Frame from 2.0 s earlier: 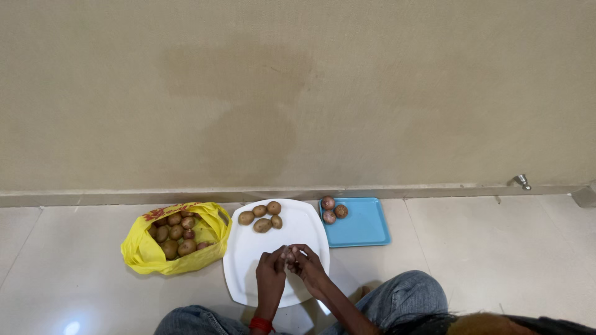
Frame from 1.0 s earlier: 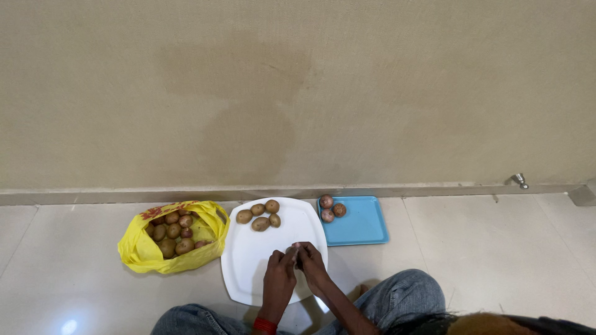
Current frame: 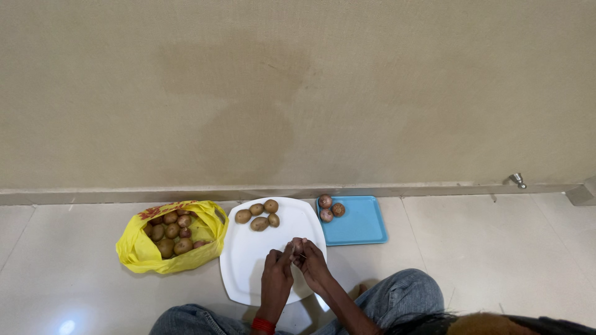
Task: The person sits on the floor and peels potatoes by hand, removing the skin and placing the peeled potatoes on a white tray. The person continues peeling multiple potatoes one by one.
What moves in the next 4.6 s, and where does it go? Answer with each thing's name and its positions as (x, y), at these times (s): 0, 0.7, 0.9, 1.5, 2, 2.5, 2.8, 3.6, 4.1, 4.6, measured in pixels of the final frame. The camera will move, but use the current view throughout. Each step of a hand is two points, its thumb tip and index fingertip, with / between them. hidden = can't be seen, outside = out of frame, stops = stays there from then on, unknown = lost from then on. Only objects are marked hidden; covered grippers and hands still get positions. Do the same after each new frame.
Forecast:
left hand: (287, 264)/(290, 245) (280, 256)/(281, 243) (291, 261)/(295, 245) (289, 261)/(291, 249) (283, 257)/(286, 250) (280, 258)/(283, 249) (288, 261)/(293, 249) (280, 254)/(281, 243) (283, 255)/(285, 242) (279, 253)/(282, 243)
right hand: (305, 238)/(295, 243) (294, 245)/(285, 250) (297, 246)/(291, 245) (296, 248)/(287, 248) (293, 245)/(287, 253) (293, 246)/(286, 253) (298, 247)/(287, 249) (298, 242)/(286, 246) (297, 242)/(288, 246) (294, 243)/(289, 252)

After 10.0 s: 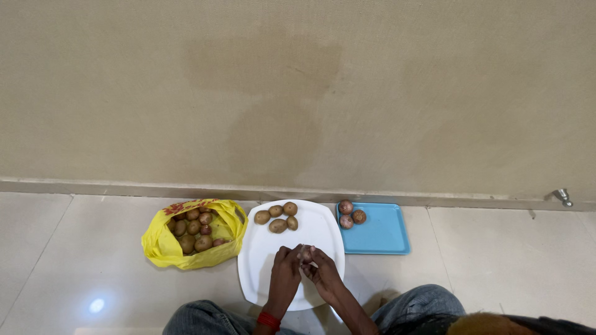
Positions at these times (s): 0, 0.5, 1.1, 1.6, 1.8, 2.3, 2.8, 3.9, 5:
left hand: (296, 260)/(302, 246) (302, 260)/(307, 250) (304, 263)/(312, 250) (302, 261)/(306, 249) (296, 259)/(302, 248) (296, 258)/(303, 246) (298, 263)/(306, 248) (305, 266)/(313, 253) (300, 258)/(305, 250)

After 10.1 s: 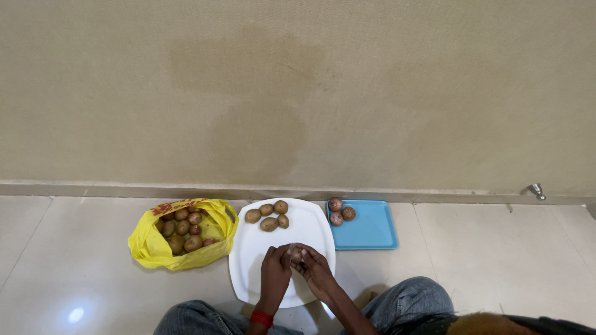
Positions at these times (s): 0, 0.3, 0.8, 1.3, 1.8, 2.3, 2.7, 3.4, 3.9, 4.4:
left hand: (287, 254)/(291, 247) (295, 261)/(302, 250) (293, 263)/(299, 252) (291, 259)/(297, 251) (292, 262)/(297, 248) (288, 253)/(293, 247) (293, 263)/(297, 248) (289, 260)/(297, 247) (289, 261)/(296, 248) (294, 265)/(301, 250)

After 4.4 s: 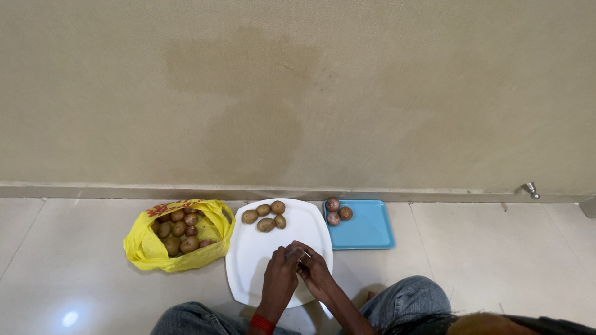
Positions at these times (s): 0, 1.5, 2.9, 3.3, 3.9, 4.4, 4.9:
small reddish-brown onion: (296, 251) (296, 253) (346, 225) (346, 219) stops
small red onion: (191, 231) (191, 231) (191, 231) (191, 231) (191, 231) (185, 232) (198, 221)
left hand: (293, 265)/(300, 250) (291, 259)/(295, 247) (280, 267)/(283, 260) (282, 267)/(284, 259) (284, 269)/(288, 259) (289, 270)/(291, 258) (283, 271)/(287, 262)
right hand: (300, 255)/(294, 244) (300, 252)/(291, 246) (345, 224)/(354, 216) (346, 228)/(353, 216) (232, 233)/(227, 228) (198, 252)/(178, 238) (199, 228)/(194, 218)

